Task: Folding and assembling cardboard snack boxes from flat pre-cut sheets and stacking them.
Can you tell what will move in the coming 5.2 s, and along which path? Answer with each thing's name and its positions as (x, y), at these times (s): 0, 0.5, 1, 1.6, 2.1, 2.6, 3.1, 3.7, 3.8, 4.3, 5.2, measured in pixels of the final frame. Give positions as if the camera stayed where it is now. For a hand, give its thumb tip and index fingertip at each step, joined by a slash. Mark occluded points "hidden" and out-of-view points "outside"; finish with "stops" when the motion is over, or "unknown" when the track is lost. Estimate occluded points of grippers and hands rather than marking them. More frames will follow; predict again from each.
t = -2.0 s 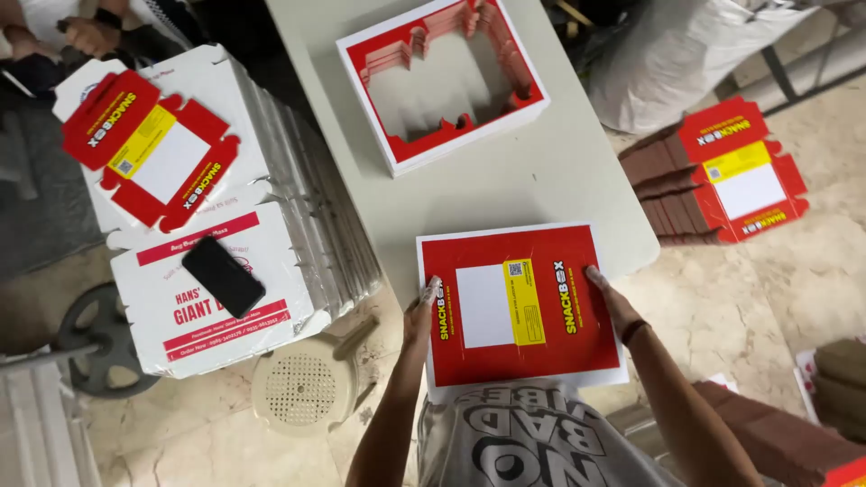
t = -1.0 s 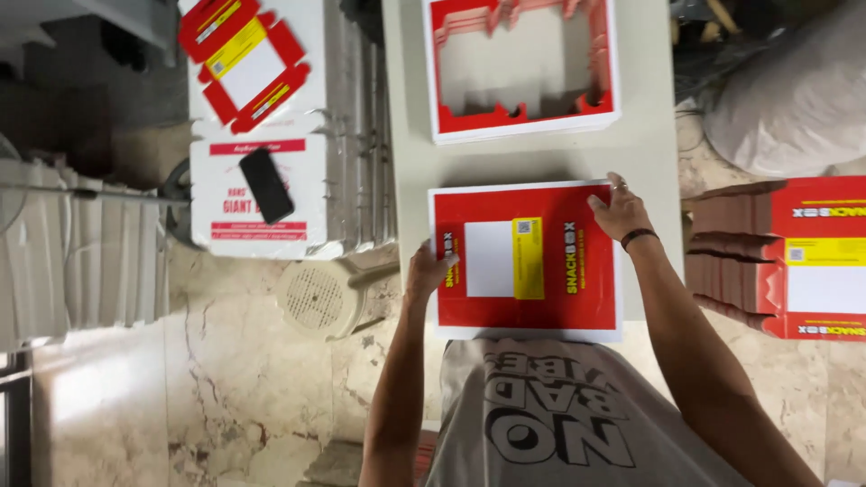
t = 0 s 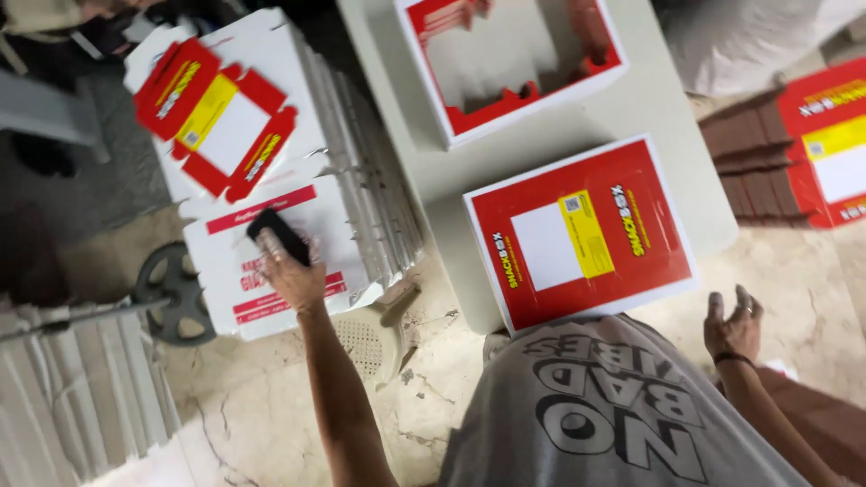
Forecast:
bunch of red Snackbox die-cut box blanks: hidden (572, 234) (578, 236) (574, 231) (571, 231) (565, 229) (569, 229) (559, 275) (557, 277) (589, 248) (573, 266)
stack of red Snackbox pre-cut sheets: (579, 235) (579, 235) (576, 236) (568, 234) (522, 177) stops
left hand: (316, 239)/(264, 231) (423, 231)/(398, 229) (496, 184)/(485, 199) (498, 235)/(482, 239) (526, 274)/(490, 270) (520, 273)/(484, 264) (516, 272)/(480, 259) (521, 339)/(505, 334) (518, 345)/(518, 336) (500, 317)/(492, 295) (544, 352)/(511, 326)
right hand: (717, 295)/(740, 288) (686, 260)/(691, 259) (682, 257)/(677, 270) (680, 247)/(690, 241) (674, 258)/(691, 252) (666, 260)/(687, 253) (684, 254)/(684, 246) (674, 300)/(673, 293) (678, 303)/(668, 303) (751, 188)/(739, 196) (692, 298)/(683, 290)

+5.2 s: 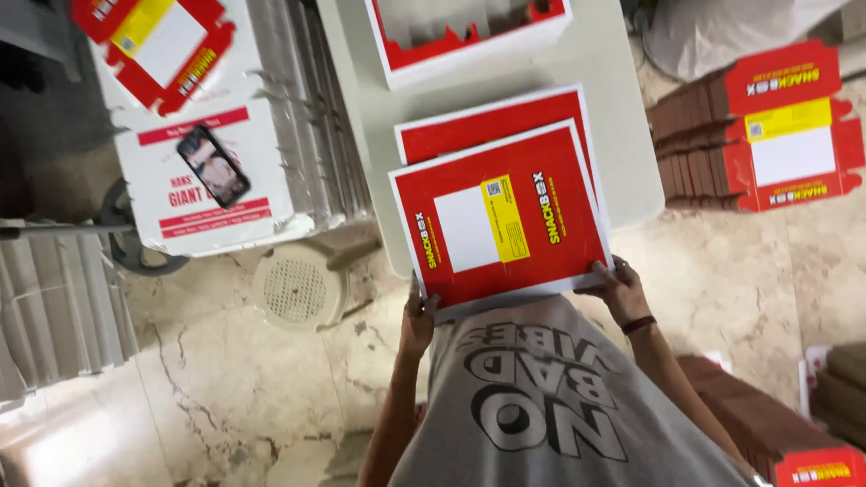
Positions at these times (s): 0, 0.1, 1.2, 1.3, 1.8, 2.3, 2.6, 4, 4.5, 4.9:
bunch of red Snackbox die-cut box blanks: (501, 221) (502, 223) (503, 217) (510, 218) (512, 213) (511, 200) (511, 199) hidden (488, 175) (543, 187)
left hand: (440, 288)/(418, 263) (451, 296)/(407, 267) (561, 251)/(578, 195) (560, 253)/(577, 194) (560, 250)/(575, 198) (556, 220)/(574, 184) (520, 238)/(564, 199) unknown
right hand: (598, 258)/(596, 251) (602, 264)/(600, 259) (575, 246)/(598, 262) (588, 236)/(606, 262) (568, 148)/(583, 164) (602, 126)/(612, 126) (650, 235)/(618, 249) unknown

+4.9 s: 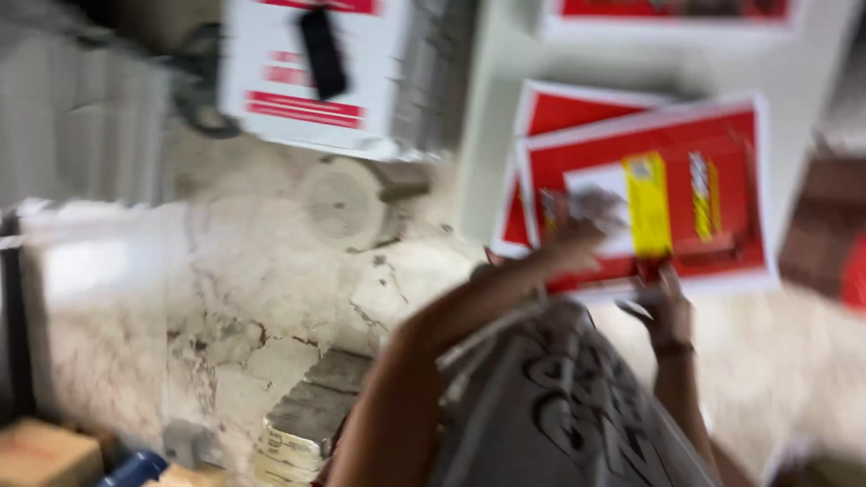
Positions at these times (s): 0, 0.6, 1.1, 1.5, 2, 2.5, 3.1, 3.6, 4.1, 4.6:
bunch of red Snackbox die-cut box blanks: (644, 203) (654, 200) (647, 197) (664, 209) (629, 211) (571, 192) (628, 200) (645, 196) (645, 196) (630, 186)
left hand: (579, 245)/(614, 213) (586, 277)/(620, 224) (568, 227)/(613, 166) (571, 217)/(617, 165) (564, 205)/(538, 168) (492, 247)/(460, 225) (613, 245)/(638, 241) unknown
right hand: (653, 278)/(650, 267) (594, 277)/(589, 292) (589, 278)/(575, 275) (572, 286)/(573, 263) (617, 283)/(620, 291) (694, 293)/(666, 297) (607, 303)/(630, 314) (543, 290)/(556, 288) (547, 298)/(543, 306) (633, 283)/(636, 314)

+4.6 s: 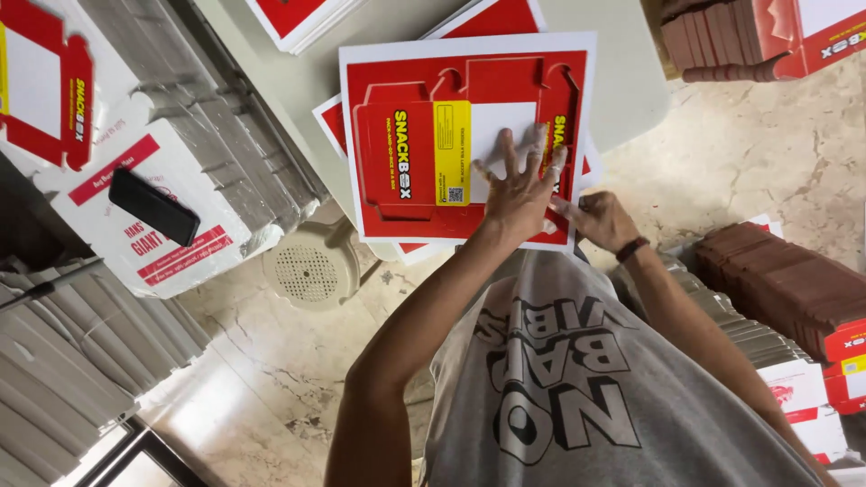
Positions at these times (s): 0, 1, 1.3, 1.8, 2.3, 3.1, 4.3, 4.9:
bunch of red Snackbox die-cut box blanks: (464, 149) (477, 139) (494, 149) (497, 148) (491, 149) (504, 160) stops
red and white cardboard offcut frames: hidden hidden hidden hidden hidden (504, 159) (360, 12) outside
left hand: (543, 225)/(557, 154) (548, 179)/(555, 128) (573, 210)/(576, 128) (554, 190)/(549, 132) (508, 217)/(502, 148) (413, 167)/(383, 107) (217, 16)/outside outside
right hand: (556, 207)/(580, 230) (586, 187)/(580, 218) (606, 186)/(598, 210) (597, 188)/(594, 211) (525, 214)/(527, 244) (637, 202)/(657, 201) (510, 11)/outside outside

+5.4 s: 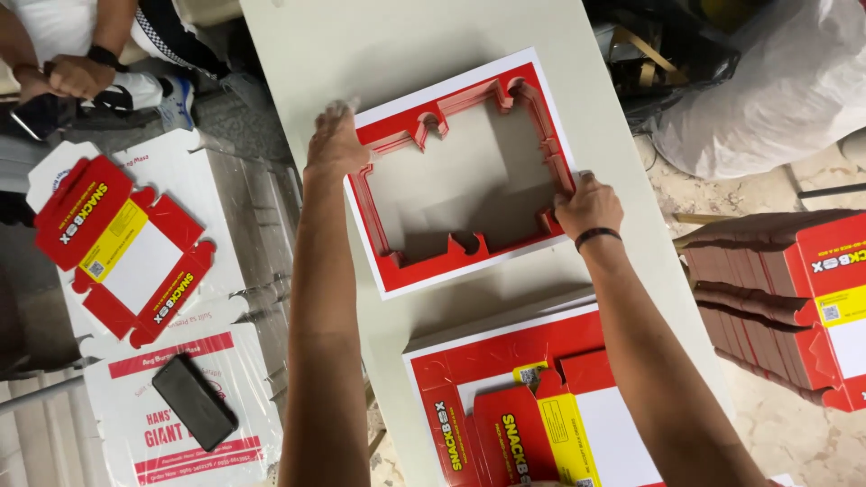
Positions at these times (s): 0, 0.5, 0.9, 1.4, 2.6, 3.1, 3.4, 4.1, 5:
bunch of red Snackbox die-cut box blanks: (582, 436) (582, 436) (582, 436) (611, 451) outside stops
bunch of red Snackbox pre-cut sheets: hidden hidden hidden hidden hidden (509, 388) (509, 388) (528, 387) (536, 385)
left hand: (362, 149)/(350, 107) (386, 242)/(376, 237) (398, 329)/(333, 308) outside/(506, 471) (778, 263)/(805, 215) (797, 287)/(850, 221) (511, 437)/(465, 413) outside/(445, 481) outside/(460, 467)
right hand: (560, 195)/(579, 183) (575, 181)/(582, 174) (657, 260)/(679, 235) (724, 444)/(706, 421) outside outside (691, 414)/(698, 402) (636, 422)/(654, 416) (640, 425)/(664, 416)

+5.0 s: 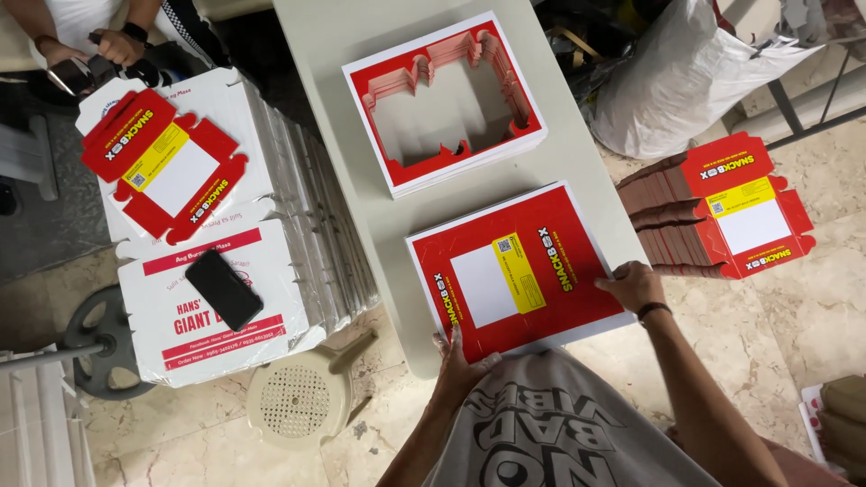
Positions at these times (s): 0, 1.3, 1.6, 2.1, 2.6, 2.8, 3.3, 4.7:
bunch of red Snackbox pre-cut sheets: (517, 275) (515, 304) (520, 278) (521, 268) (514, 302) (510, 301) (519, 311) (523, 294)
left hand: (500, 354)/(462, 323) (442, 369)/(438, 350) (401, 309)/(413, 311) (447, 347)/(415, 333) (498, 371)/(450, 350) (578, 335)/(554, 277) (592, 338)/(574, 275) (577, 317)/(583, 263)
right hand: (597, 281)/(614, 277) (643, 313)/(623, 305) (660, 229)/(654, 260) (669, 262)/(662, 251) (621, 332)/(604, 327) (605, 329)/(591, 323) (623, 345)/(610, 343) (596, 224)/(600, 228)

